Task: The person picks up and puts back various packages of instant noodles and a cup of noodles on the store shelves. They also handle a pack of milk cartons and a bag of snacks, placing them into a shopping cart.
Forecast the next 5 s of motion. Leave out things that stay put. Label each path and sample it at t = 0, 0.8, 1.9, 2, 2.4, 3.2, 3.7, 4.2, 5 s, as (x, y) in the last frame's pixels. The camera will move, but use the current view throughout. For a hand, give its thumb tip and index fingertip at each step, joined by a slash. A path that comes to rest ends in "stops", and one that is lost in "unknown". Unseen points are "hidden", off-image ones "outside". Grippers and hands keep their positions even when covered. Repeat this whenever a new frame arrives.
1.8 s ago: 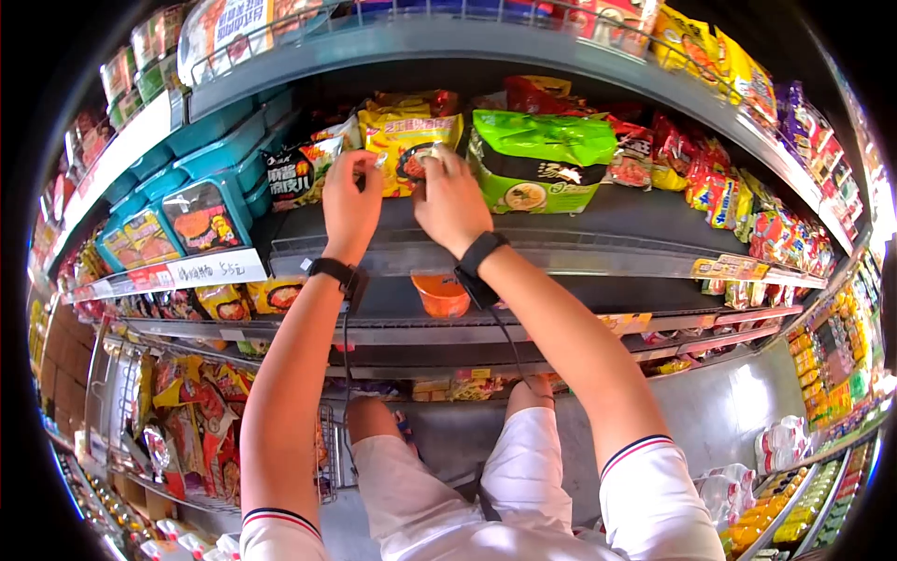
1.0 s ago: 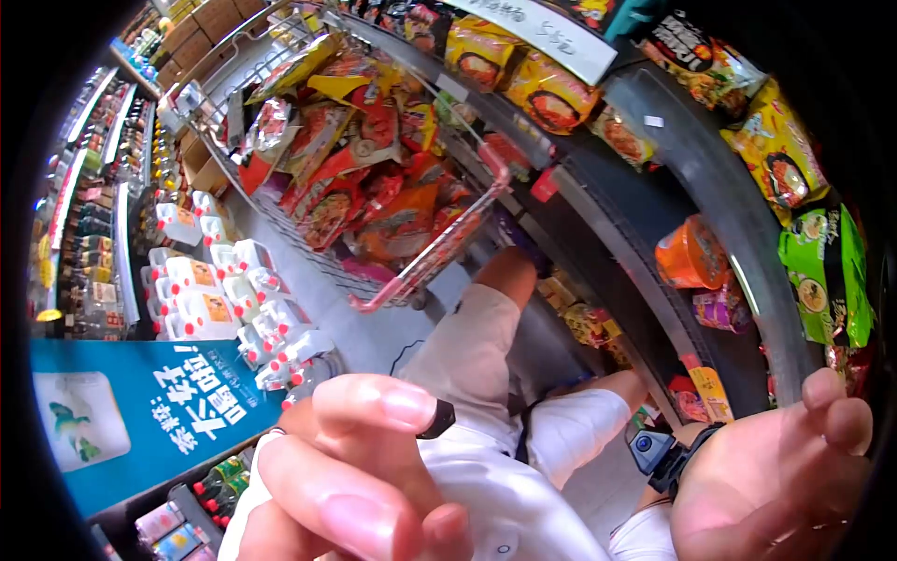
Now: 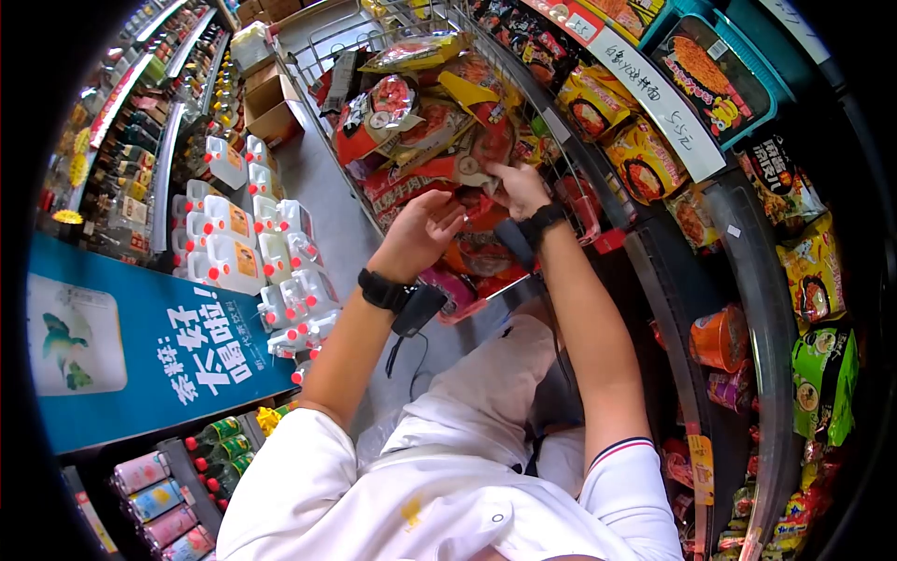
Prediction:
red Da Tang Wang noodle packet: (474, 157) (697, 377) (824, 448) (825, 455) stops
red and yellow braised beef noodle packet: (405, 189) (405, 189) (405, 189) (405, 189) (405, 189) (405, 189) (426, 204) (553, 214) (647, 369)
left hand: (439, 188)/(447, 193) (663, 394)/(689, 349) (815, 482)/(820, 464) (814, 480)/(819, 465) (739, 502)/(760, 494) (429, 216)/(438, 209) (447, 223)/(457, 227) (525, 249)/(517, 221) (655, 418)/(682, 388)
right hand: (490, 160)/(493, 166) (691, 422)/(733, 405) (810, 456)/(818, 451) (811, 471)/(820, 465) (803, 491)/(813, 485) (489, 212)/(483, 206) (459, 204)/(468, 192) (615, 254)/(612, 238) (703, 434)/(698, 418)

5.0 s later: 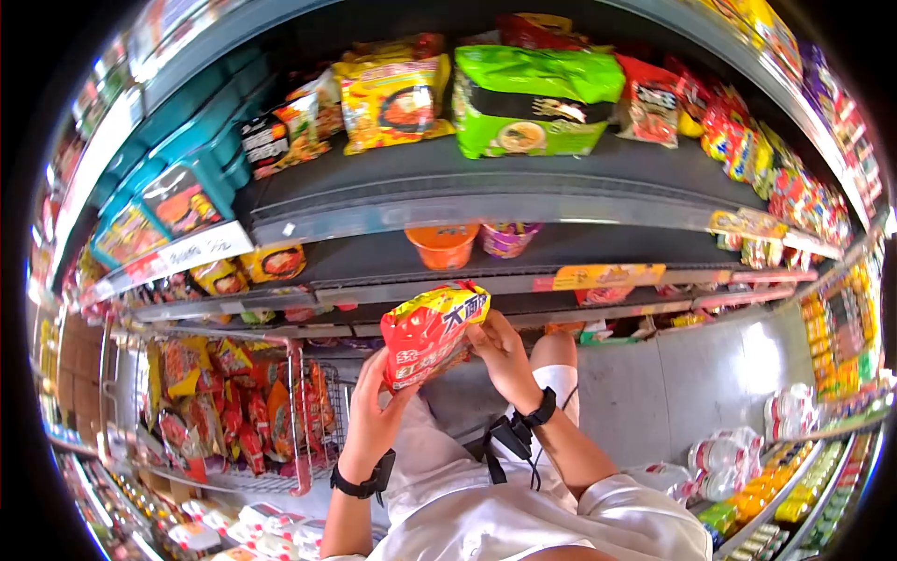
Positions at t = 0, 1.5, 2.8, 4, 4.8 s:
red and yellow braised beef noodle packet: (433, 332) (739, 157) (610, 76) (606, 101) (606, 101)
left hand: (415, 388)/(396, 348) (700, 163)/(685, 125) (619, 125)/(593, 125) (572, 313)/(585, 279) (183, 446)/(191, 437)
right hand: (473, 329)/(466, 319) (719, 191)/(744, 175) (595, 107)/(592, 88) (621, 125)/(623, 102) (266, 412)/(263, 410)

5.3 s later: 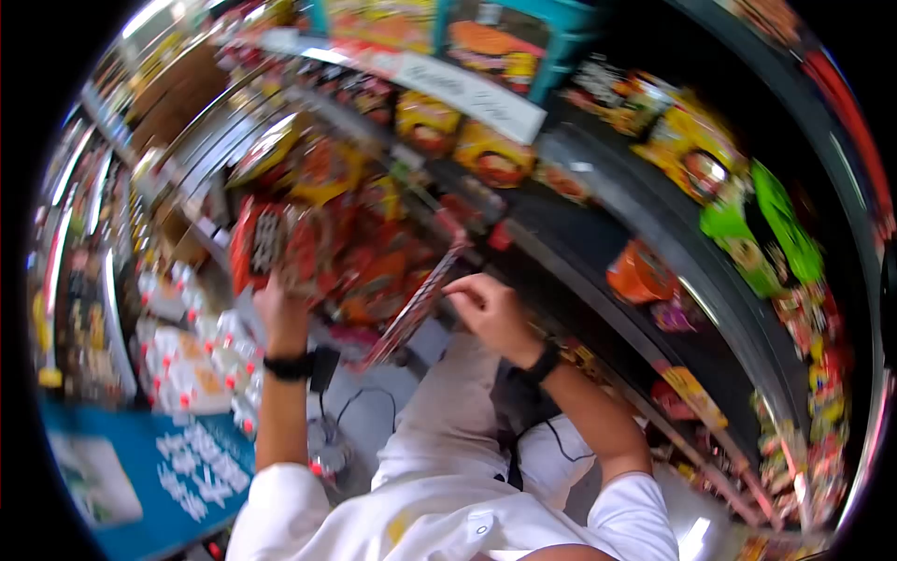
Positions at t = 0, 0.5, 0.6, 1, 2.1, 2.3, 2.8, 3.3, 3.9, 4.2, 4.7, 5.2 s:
red Da Tang Wang noodle packet: (273, 247) (407, 255) (522, 285) (714, 339) (810, 333) stops
yellow tomato egg beef noodle packet: (327, 168) (327, 168) (327, 168) (327, 168) (327, 168) (327, 168) (327, 168) (329, 173) (553, 237) (654, 326) (692, 388) (682, 379)
left hand: (278, 268)/(286, 260) (399, 300)/(380, 277) (512, 322)/(498, 285) (717, 360)/(725, 323) (804, 376)/(809, 371) (723, 414)/(734, 414) (379, 261)/(371, 249) (325, 181)/(320, 201) (542, 279)/(532, 248) (621, 378)/(627, 326) (661, 379)/(669, 350) (647, 347)/(651, 340)
right hand: (458, 295)/(453, 291) (537, 321)/(550, 287) (592, 338)/(618, 294) (738, 394)/(749, 382) (824, 363)/(833, 363) (801, 378)/(805, 370) (529, 305)/(525, 299) (493, 330)/(489, 321) (542, 331)/(543, 297) (639, 376)/(644, 349) (682, 422)/(695, 414) (696, 414)/(699, 402)

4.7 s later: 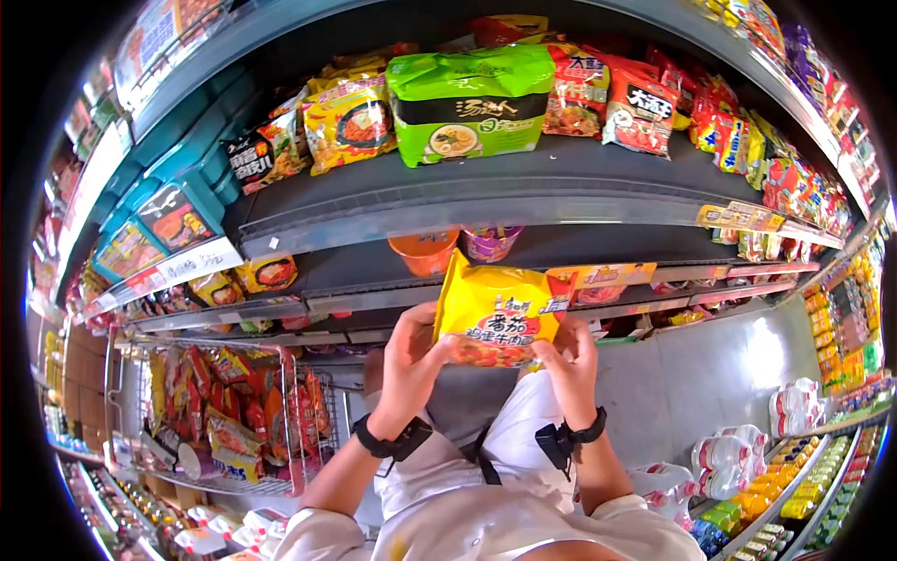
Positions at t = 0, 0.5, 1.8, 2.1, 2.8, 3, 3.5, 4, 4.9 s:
yellow tomato egg beef noodle packet: (500, 313) (477, 318) (423, 332) (432, 343) (430, 343) (426, 343) (437, 342) (457, 348) (474, 447)
left hand: (451, 338)/(439, 307) (408, 327)/(417, 314) (372, 353)/(371, 347) (400, 370)/(385, 352) (394, 370)/(384, 355) (391, 371)/(383, 357) (396, 370)/(391, 357) (412, 375)/(409, 359) (438, 466)/(423, 441)
right hand: (535, 344)/(552, 321) (539, 327)/(540, 310) (486, 333)/(487, 318) (496, 342)/(494, 332) (495, 348)/(498, 344) (482, 349)/(482, 340) (490, 351)/(488, 343) (505, 358)/(505, 346) (527, 458)/(524, 440)

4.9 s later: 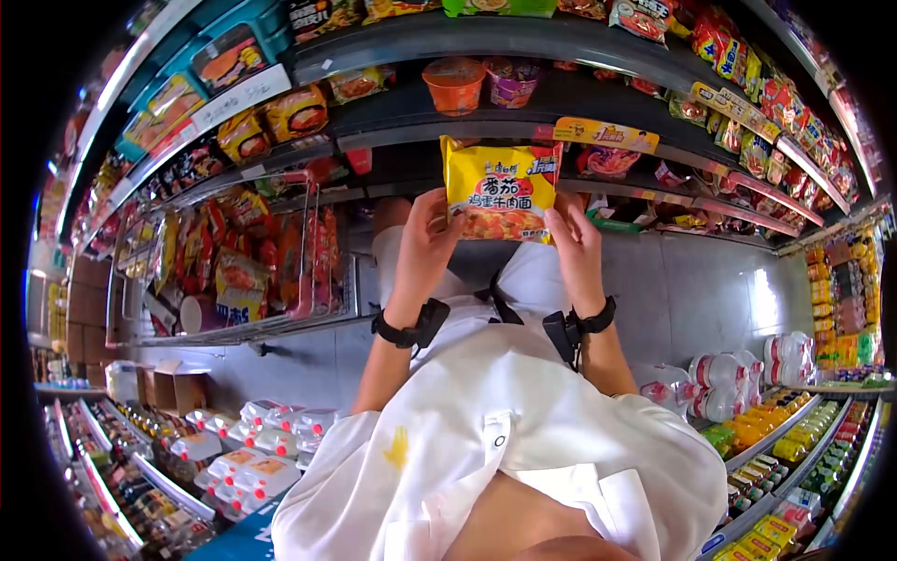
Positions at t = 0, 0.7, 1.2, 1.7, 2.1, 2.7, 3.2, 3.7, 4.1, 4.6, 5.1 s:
yellow tomato egg beef noodle packet: (500, 191) (488, 194) (440, 102) (392, 115) (369, 83) (349, 85) (348, 93) stops
yellow noodle packet with large blue lettering: (241, 289) (241, 289) (241, 289) (241, 289) (241, 289) (241, 289) (241, 289) (241, 289) (241, 289) (232, 282) (274, 192)
left hand: (463, 218)/(450, 193) (454, 229)/(438, 200) (410, 143)/(387, 110) (377, 136)/(358, 120) (358, 98)/(343, 103) (343, 96)/(336, 93) (364, 117)/(343, 110) (359, 117)/(337, 113) (258, 227)/(245, 231) (248, 264)/(231, 260) (305, 218)/(304, 200)
right hand: (549, 213)/(544, 206) (522, 228)/(527, 210) (474, 134)/(483, 105) (421, 138)/(423, 126) (378, 108)/(379, 93) (366, 104)/(364, 90) (364, 89)/(372, 82) (362, 95)/(369, 83) (327, 150)/(323, 151) (303, 205)/(297, 207) (298, 167)/(290, 185)

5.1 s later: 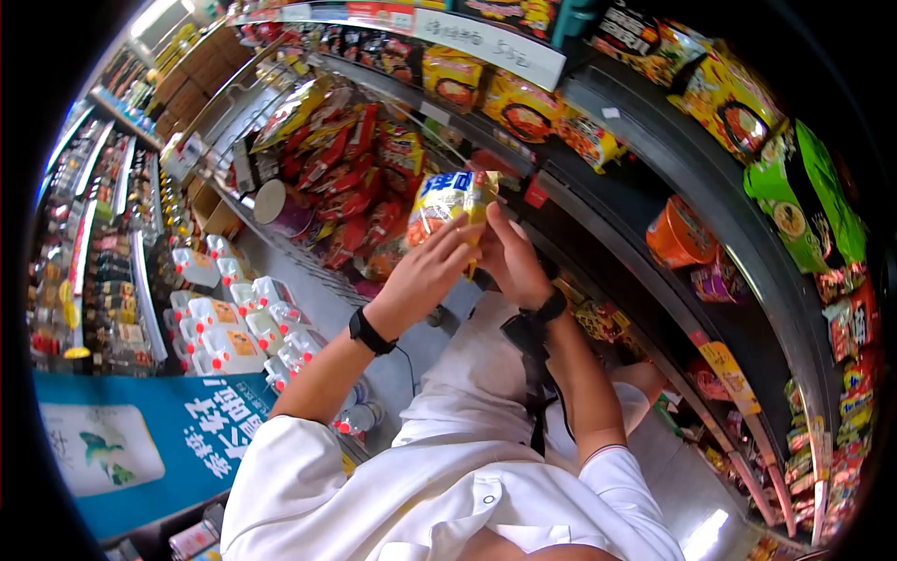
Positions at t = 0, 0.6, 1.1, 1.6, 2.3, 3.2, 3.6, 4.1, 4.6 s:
yellow noodle packet with large blue lettering: (450, 210) (614, 300) (639, 349) (635, 409) (658, 449) (633, 378) (637, 336) (608, 346) (601, 345)
left hand: (460, 269)/(475, 253) (572, 298)/(575, 278) (619, 370)/(623, 334) (618, 426)/(625, 398) (644, 457)/(655, 427) (622, 383)/(628, 361) (626, 320)/(621, 303) (593, 355)/(593, 331) (587, 361)/(591, 329)
right hand: (496, 208)/(470, 209) (656, 322)/(638, 311) (660, 375)/(660, 360) (669, 420)/(653, 404) (688, 467)/(685, 460) (677, 403)/(669, 384) (650, 374)/(653, 363) (628, 376)/(624, 374) (618, 374)/(613, 374)

